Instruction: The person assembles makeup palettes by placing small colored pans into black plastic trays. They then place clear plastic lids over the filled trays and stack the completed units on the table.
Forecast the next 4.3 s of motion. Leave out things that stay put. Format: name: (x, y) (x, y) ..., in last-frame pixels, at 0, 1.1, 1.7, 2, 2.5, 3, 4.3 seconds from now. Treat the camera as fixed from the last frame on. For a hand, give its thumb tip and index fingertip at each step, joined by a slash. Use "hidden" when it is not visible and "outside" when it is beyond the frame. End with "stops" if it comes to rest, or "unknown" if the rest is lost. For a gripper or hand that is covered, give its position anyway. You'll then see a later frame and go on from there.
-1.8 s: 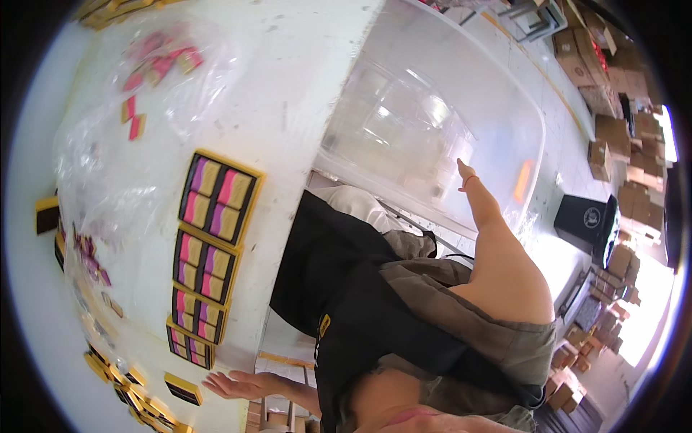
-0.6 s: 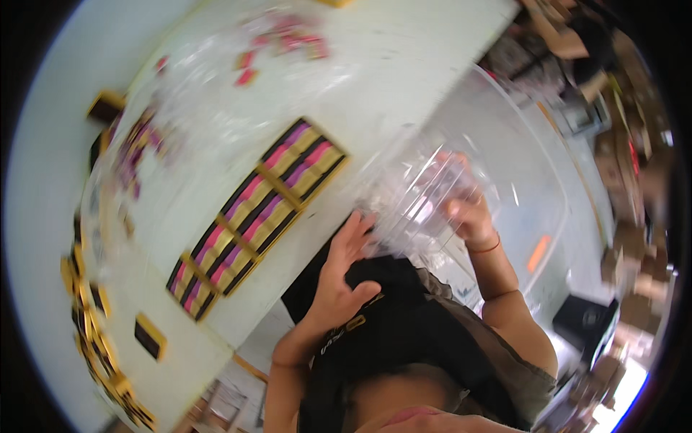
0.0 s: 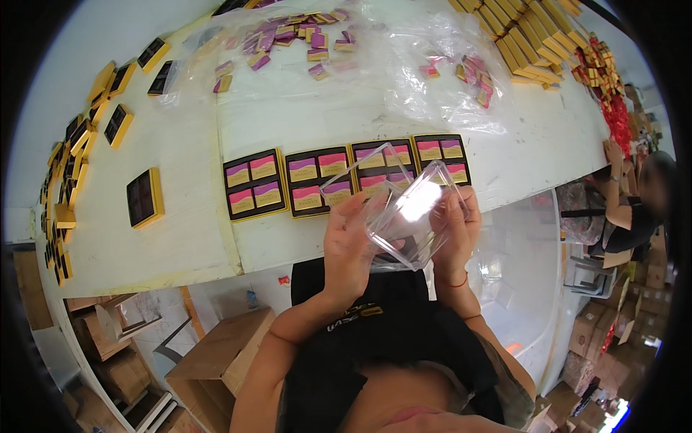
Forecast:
filled gold palette tray: (441, 160) (441, 160) (441, 162) (453, 149) (441, 151) stops
filled gold palette tray: (383, 166) (383, 166) (383, 166) (383, 166) (383, 166) (386, 170) (456, 155)
clear plastic lid: (422, 211) (447, 158) (443, 161) (456, 147) (450, 144) (450, 144) hidden
clear plastic lid: (402, 222) (326, 234) (332, 236) (335, 238) (315, 190) (381, 168) (437, 147)
clear plastic lid: (391, 216) (305, 241) (312, 241) (312, 243) (300, 228) (286, 235) (316, 179)
clear plastic lid: (370, 189) (279, 222) (285, 219) (286, 218) (259, 207) (253, 217) (218, 240)
left hand: (360, 226)/(359, 192) (283, 254)/(259, 227) (287, 252)/(267, 225) (287, 254)/(267, 227) (266, 241)/(255, 217) (250, 248)/(241, 226) (200, 275)/(211, 256)
right hand: (451, 195)/(447, 201) (451, 194)/(446, 127) (449, 198)/(430, 131) (450, 194)/(449, 114) (387, 234)/(355, 172) (404, 198)/(365, 150) (335, 220)/(303, 156)

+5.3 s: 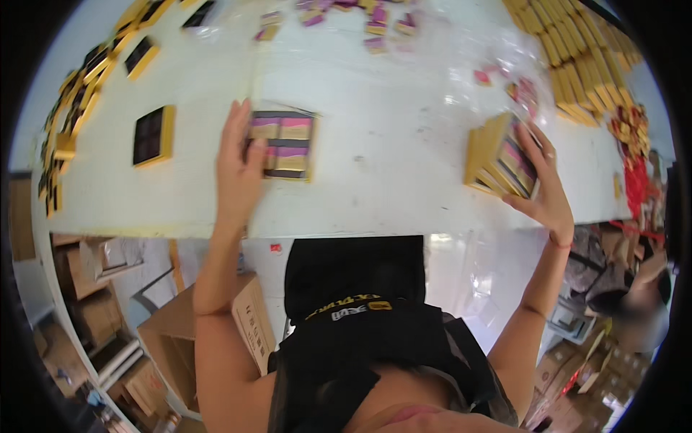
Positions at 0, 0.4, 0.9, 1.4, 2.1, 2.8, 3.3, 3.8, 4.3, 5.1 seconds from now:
filled gold palette tray: (476, 162) (476, 162) (476, 162) (476, 162) (534, 214) (584, 144) hidden hidden hidden hidden
filled gold palette tray: (489, 160) (489, 160) (489, 160) (489, 160) (536, 207) (588, 141) hidden hidden hidden hidden
filled gold palette tray: (510, 157) (522, 167) (522, 167) (522, 167) (549, 204) (594, 139) hidden hidden hidden hidden
filled gold palette tray: (281, 144) (281, 144) (349, 173) (523, 148) (562, 191) (603, 137) hidden hidden hidden hidden
clear plastic lid: (281, 139) (302, 144) (354, 171) (524, 145) (559, 186) (603, 135) hidden hidden hidden hidden
black tray with gold rim: (152, 135) (152, 135) (152, 135) (152, 135) (152, 135) (152, 135) (152, 135) (152, 135) (152, 135) (369, 119)
black tray with gold rim: (200, 15) (200, 15) (200, 15) (200, 15) (200, 15) (200, 15) (200, 15) (200, 15) (200, 15) (244, 149)
left hand: (253, 138)/(247, 108) (282, 158)/(262, 123) (337, 204)/(297, 152) (518, 142)/(506, 89) (560, 172)/(551, 175) (586, 176)/(584, 162) (579, 184)/(582, 173) (489, 203)/(583, 82) (162, 194)/(107, 132) (233, 193)/(213, 142)
right hand: (512, 197)/(520, 130) (434, 249)/(460, 173) (371, 194)/(387, 147) (535, 162)/(554, 144) (570, 212)/(567, 195) (612, 151)/(599, 153) (599, 169)/(595, 165) (562, 160)/(557, 153) (208, 107)/(189, 81) (356, 178)/(360, 140)

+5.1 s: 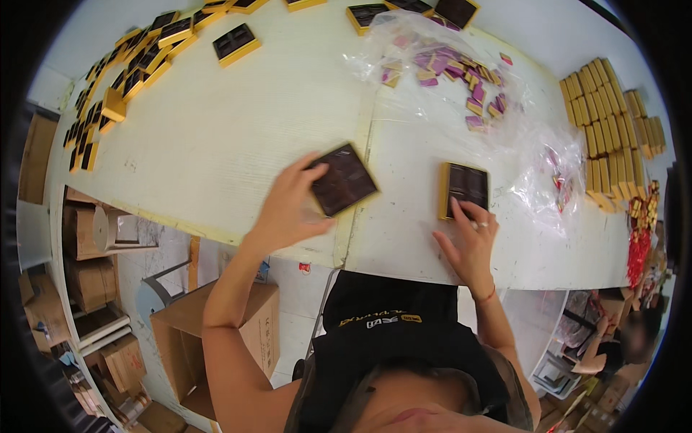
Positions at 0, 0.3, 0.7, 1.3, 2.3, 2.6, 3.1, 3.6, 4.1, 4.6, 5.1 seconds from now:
black tray with gold rim: (465, 191) (500, 217) (498, 219) (506, 219) (514, 221) (514, 221) (514, 221) (510, 221) (521, 230) (527, 230) (527, 230)
black tray with gold rim: (342, 180) (453, 220) (444, 222) (444, 222) (473, 220) (475, 220) (474, 220) (489, 218) stops
black tray with gold rim: (368, 16) (368, 16) (368, 16) (368, 16) (368, 16) (368, 16) (368, 16) (392, 208) (430, 216) (438, 217) (438, 217)
black tray with gold rim: (236, 43) (236, 43) (241, 38) (285, 25) (366, 210) (366, 204) (375, 195) (379, 207) stops
purple and gold pan: hidden hidden hidden hidden hidden hidden hidden hidden hidden (422, 68) (370, 143)
purple and gold pan: hidden hidden hidden hidden hidden hidden hidden hidden hidden (473, 94) (469, 184)
left hand: (329, 219)/(324, 167) (432, 233)/(448, 187) (282, 37)/(267, 30) (320, 38)/(322, 24) (391, 256)/(385, 210) (360, 237)/(358, 211) (391, 253)/(383, 218) (411, 251)/(412, 218) (429, 246)/(440, 222) (421, 74)/(416, 64) (376, 143)/(376, 129)
right hand: (439, 234)/(452, 205) (466, 248)/(488, 234) (478, 252)/(489, 240) (448, 267)/(477, 235) (448, 249)/(462, 228) (449, 247)/(464, 228) (446, 250)/(461, 229) (491, 252)/(513, 216) (514, 245)/(533, 230) (474, 92)/(475, 88) (463, 189)/(460, 182)

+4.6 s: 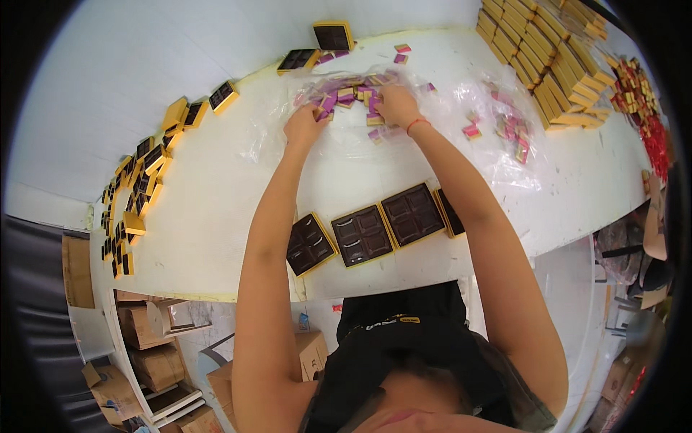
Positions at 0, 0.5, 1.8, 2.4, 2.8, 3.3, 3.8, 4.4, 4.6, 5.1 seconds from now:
purple and gold pan: (323, 113) (281, 206) (289, 242) (300, 242) stops
purple and gold pan: (376, 106) (344, 206) (311, 242) (318, 256) (320, 261) stops
purple and gold pan: hidden hidden hidden hidden hidden (356, 113) (336, 180) (338, 225) (343, 230) (350, 229)
purple and gold pan: hidden hidden hidden hidden hidden hidden hidden (385, 88) (378, 88) (371, 239)
left hand: (325, 118)/(319, 112) (286, 204)/(285, 193) (290, 246)/(292, 234) (298, 257)/(300, 237) (322, 179)/(323, 169) (365, 120)/(361, 113) (330, 180)/(327, 168) (333, 229)/(331, 221) (338, 230)/(335, 226) (362, 265)/(350, 224)
right hand: (379, 102)/(381, 97) (355, 209)/(349, 205) (330, 236)/(315, 230) (334, 252)/(328, 250) (367, 138)/(364, 133) (385, 132)/(381, 125) (395, 136)/(386, 123) (382, 106)/(388, 100) (378, 95)/(374, 92) (382, 244)/(375, 236)

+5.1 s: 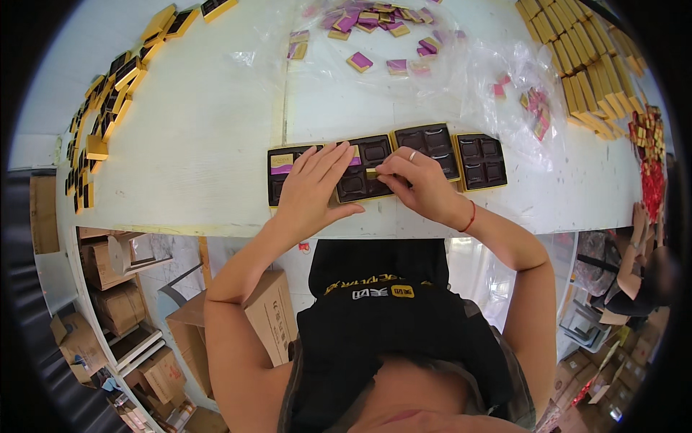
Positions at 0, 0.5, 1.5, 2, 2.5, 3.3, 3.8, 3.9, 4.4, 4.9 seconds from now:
purple and gold pan: (374, 173) (381, 189) stops
purple and gold pan: hidden hidden (400, 85) (423, 126) (424, 141) (426, 149) stops
purple and gold pan: hidden hidden (462, 114) (451, 151) (446, 166) (445, 175) (452, 174) stops
purple and gold pan: hidden hidden hidden hidden hidden hidden (374, 40) (369, 42) (419, 86) (475, 145)
purple and gold pan: hidden hidden hidden hidden hidden hidden (399, 19) (393, 17) (419, 24) (514, 167)
left hand: (357, 202)/(353, 151) (358, 128)/(350, 110) (385, 79)/(391, 57) (409, 123)/(411, 119) (416, 149)/(408, 131) (408, 153)/(409, 148) (378, 49)/(369, 37) (374, 51)/(364, 40) (419, 89)/(419, 71) (471, 148)/(480, 134)
right hand: (386, 182)/(381, 171) (400, 97)/(389, 87) (466, 118)/(458, 98) (453, 158)/(442, 146) (447, 177)/(441, 161) (439, 203)/(441, 181) (398, 34)/(398, 25) (392, 36)/(395, 25) (420, 38)/(415, 29) (512, 177)/(513, 167)

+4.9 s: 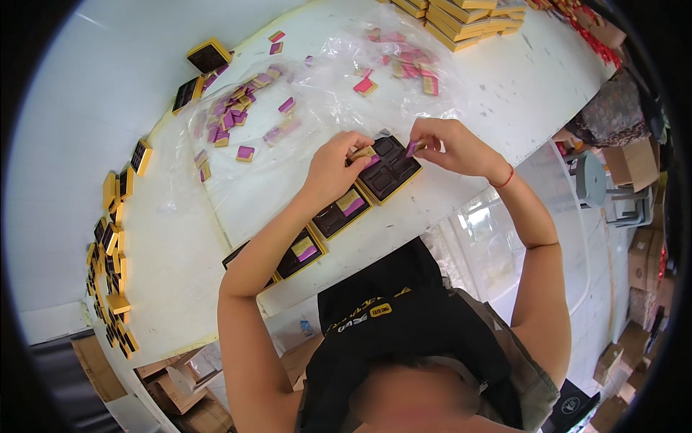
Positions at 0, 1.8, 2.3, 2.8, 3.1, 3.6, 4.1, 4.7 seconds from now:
purple and gold pan: (365, 157) (372, 170) stops
purple and gold pan: (414, 147) (406, 184) stops
pink and gold pan: (367, 87) (359, 79) (366, 141) (375, 191) (375, 197) (380, 175) (388, 199) (384, 203)
pink and gold pan: hidden (422, 74) (390, 119) (401, 158) (392, 163) (391, 163) (390, 166) (387, 170)
left hand: (368, 160)/(368, 141) (363, 84)/(354, 77) (364, 146)/(366, 133) (364, 201)/(364, 202) (368, 202)/(369, 203) (378, 216)/(388, 196) (382, 220)/(392, 185) (379, 219)/(388, 191)
right hand: (421, 157)/(414, 148) (423, 79)/(427, 71) (390, 119)/(380, 108) (405, 155)/(398, 147) (401, 160)/(392, 151) stops

